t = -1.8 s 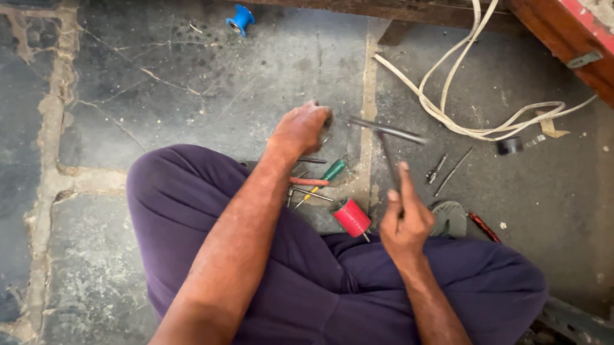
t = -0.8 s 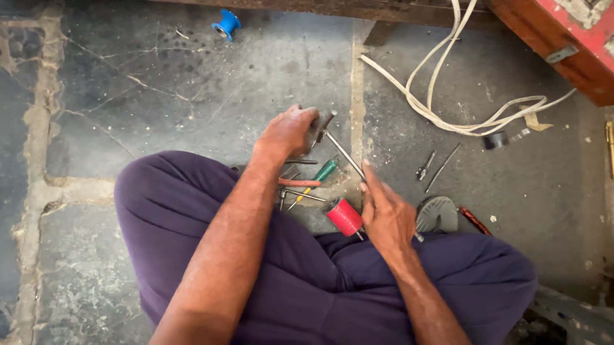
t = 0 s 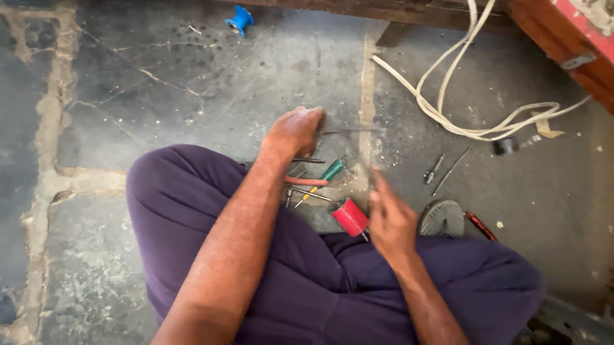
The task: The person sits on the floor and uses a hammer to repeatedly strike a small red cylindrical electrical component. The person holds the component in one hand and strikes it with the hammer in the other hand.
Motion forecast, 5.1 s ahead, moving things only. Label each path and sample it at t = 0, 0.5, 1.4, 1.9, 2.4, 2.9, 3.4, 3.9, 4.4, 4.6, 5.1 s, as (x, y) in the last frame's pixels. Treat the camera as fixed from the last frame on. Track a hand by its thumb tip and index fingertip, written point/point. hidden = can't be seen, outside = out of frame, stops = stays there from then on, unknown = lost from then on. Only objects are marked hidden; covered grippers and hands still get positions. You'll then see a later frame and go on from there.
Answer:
metal T-handle wrench: (366, 159) (356, 154) (383, 153) (389, 157) (397, 155) (387, 155) (355, 160) (358, 158) (354, 158) (374, 148) (389, 160)
left hand: (305, 146)/(316, 124) (304, 141)/(315, 120) (308, 143)/(316, 124) (310, 145)/(315, 126) (311, 142)/(319, 128) (314, 133)/(323, 126) (315, 134)/(321, 123) (311, 156)/(318, 130) (312, 135)/(318, 130) (311, 141)/(322, 127) (309, 145)/(321, 128)
right hand: (372, 193)/(375, 169) (371, 188)/(375, 164) (392, 186)/(401, 165) (392, 185)/(403, 162) (401, 185)/(412, 161) (390, 186)/(398, 163) (371, 194)/(372, 170) (377, 194)/(379, 165) (371, 195)/(373, 169) (383, 184)/(389, 161) (395, 191)/(405, 167)

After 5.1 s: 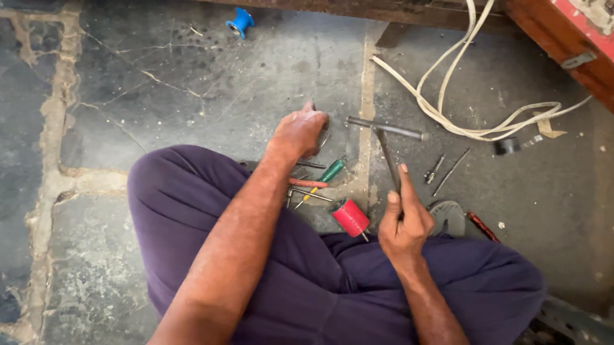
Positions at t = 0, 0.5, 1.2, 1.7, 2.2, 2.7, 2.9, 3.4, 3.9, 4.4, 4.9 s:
metal T-handle wrench: (389, 159) (375, 152) (374, 151) (388, 161) (413, 153) (387, 162) (360, 159) (371, 151) (386, 154) (398, 148) (399, 151)
left hand: (309, 144)/(321, 128) (310, 143)/(323, 127) (305, 152)/(322, 129) (306, 152)/(320, 131) (318, 130)/(331, 122) (318, 131)/(328, 124) (320, 135)/(328, 125) (314, 130)/(328, 119) (316, 133)/(328, 123) (313, 132)/(326, 121) (311, 133)/(322, 125)
right hand: (394, 191)/(405, 167) (382, 190)/(386, 161) (389, 186)/(395, 161) (399, 192)/(408, 168) (413, 190)/(430, 165) (401, 197)/(407, 168) (381, 201)/(379, 167) (385, 188)/(391, 159) (394, 189)/(406, 163) (404, 186)/(417, 161) (403, 189)/(419, 166)

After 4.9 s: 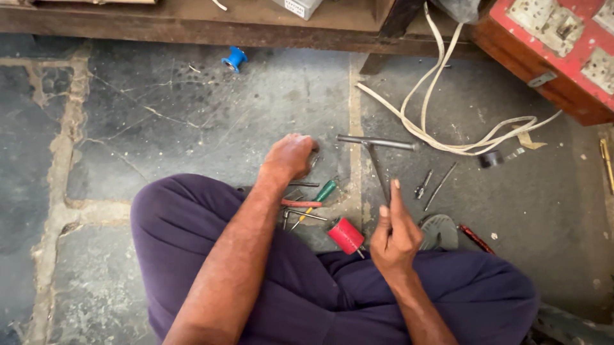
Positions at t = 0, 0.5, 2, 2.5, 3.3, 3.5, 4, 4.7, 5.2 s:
metal T-handle wrench: (378, 172) (361, 175) (360, 172) (361, 174) (403, 168) (389, 171) (380, 172) stops
grey metal cylindrical housing: (313, 157) (312, 160) (307, 157) (315, 151) (329, 145) (338, 129) (335, 109) (332, 109) (333, 147)
left hand: (301, 161)/(312, 153) (305, 159)/(314, 153) (298, 167)/(309, 154) (308, 164)/(314, 146) (331, 164)/(334, 133) (341, 154)/(345, 113) (341, 135)/(344, 87) (334, 131)/(340, 90) (339, 125)/(339, 138)
right hand: (385, 208)/(395, 186) (374, 213)/(375, 181) (369, 205)/(372, 183) (372, 209)/(375, 186) (395, 194)/(411, 175) (386, 201)/(400, 178) (377, 210)/(389, 189) (377, 205)/(388, 193) (376, 205)/(388, 191)

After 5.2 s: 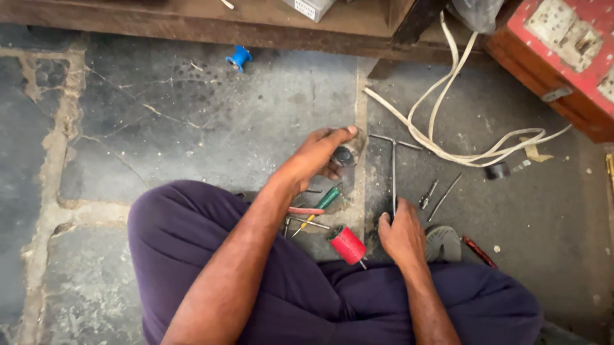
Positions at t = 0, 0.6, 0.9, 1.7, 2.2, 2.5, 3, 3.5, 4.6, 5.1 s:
metal T-handle wrench: (394, 175) (394, 176) (403, 174) (391, 175) (360, 177) (353, 178) (393, 172) (391, 175) (400, 164) (402, 163)
grey metal cylindrical housing: (345, 154) (330, 162) (332, 159) (333, 154) (330, 152) (328, 154) (329, 159) stops
red cylindrical electrical component: (348, 245) (348, 245) (348, 245) (348, 245) (348, 245) (348, 245) (348, 245) (359, 242) (380, 181) (380, 181)
left hand: (353, 132)/(351, 143) (321, 169)/(329, 142) (323, 169)/(326, 143) (332, 171)/(331, 139) (333, 168)/(329, 138) (328, 167)/(326, 138) (338, 219)/(365, 187) (346, 245)/(364, 222) (401, 193)/(372, 156) (399, 193)/(371, 156)
right hand: (386, 213)/(398, 198) (388, 208)/(388, 195) (398, 203)/(396, 188) (382, 214)/(378, 203) (369, 229)/(374, 207) (364, 224)/(368, 207) (396, 211)/(404, 197) (394, 212)/(404, 198) (395, 223)/(409, 214) (395, 220)/(409, 212)

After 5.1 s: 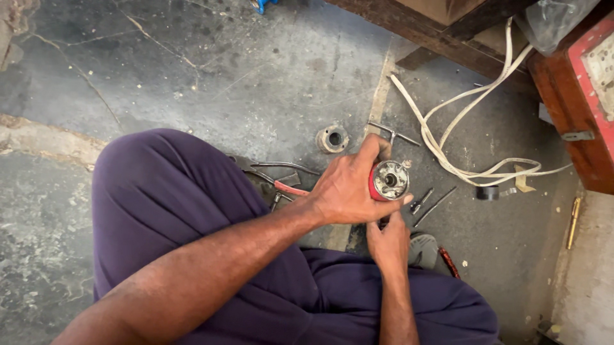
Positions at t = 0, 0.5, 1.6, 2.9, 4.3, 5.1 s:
metal T-handle wrench: (390, 155) (392, 155) (457, 191) (435, 191) (431, 191) (467, 211)
red cylindrical electrical component: (388, 180) (389, 177) (383, 165) (383, 167) (384, 173) (383, 175)
left hand: (406, 199)/(383, 149) (406, 195)/(385, 147) (391, 180)/(381, 134) (386, 183)/(381, 141) (384, 186)/(383, 147) (384, 188)/(384, 149)
right hand: (369, 212)/(382, 206) (371, 211)/(383, 206) (439, 223)/(423, 221) (441, 217)/(409, 224) (437, 209)/(405, 225) (457, 225)/(415, 237)

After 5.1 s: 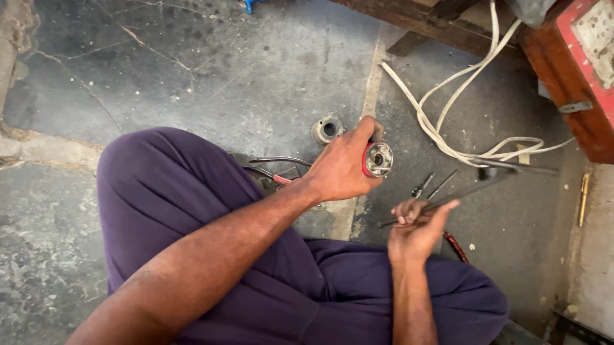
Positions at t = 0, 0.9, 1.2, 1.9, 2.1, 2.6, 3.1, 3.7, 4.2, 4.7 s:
metal T-handle wrench: (465, 192) (465, 191) (418, 172) (442, 171) (440, 164) (426, 161) (433, 179) (371, 158) (476, 156) (479, 161)
red cylindrical electrical component: (377, 160) (373, 157) (373, 156) (344, 128) (342, 133) (343, 130) (338, 130) (335, 127) (330, 117) (332, 107)
left hand: (379, 173)/(375, 134) (376, 171)/(372, 133) (373, 168)/(370, 132) (339, 148)/(348, 112) (333, 144)/(342, 113) (328, 128)/(335, 113) (325, 134)/(331, 111) (325, 144)/(329, 114) (318, 126)/(322, 107) (325, 124)/(330, 97)
right hand: (457, 206)/(416, 221) (457, 208)/(419, 216) (422, 193)/(398, 207) (439, 196)/(410, 213) (431, 197)/(403, 205) (412, 207)/(428, 188) (415, 214)/(439, 195) (371, 199)/(383, 176) (428, 212)/(433, 189) (438, 203)/(438, 187)

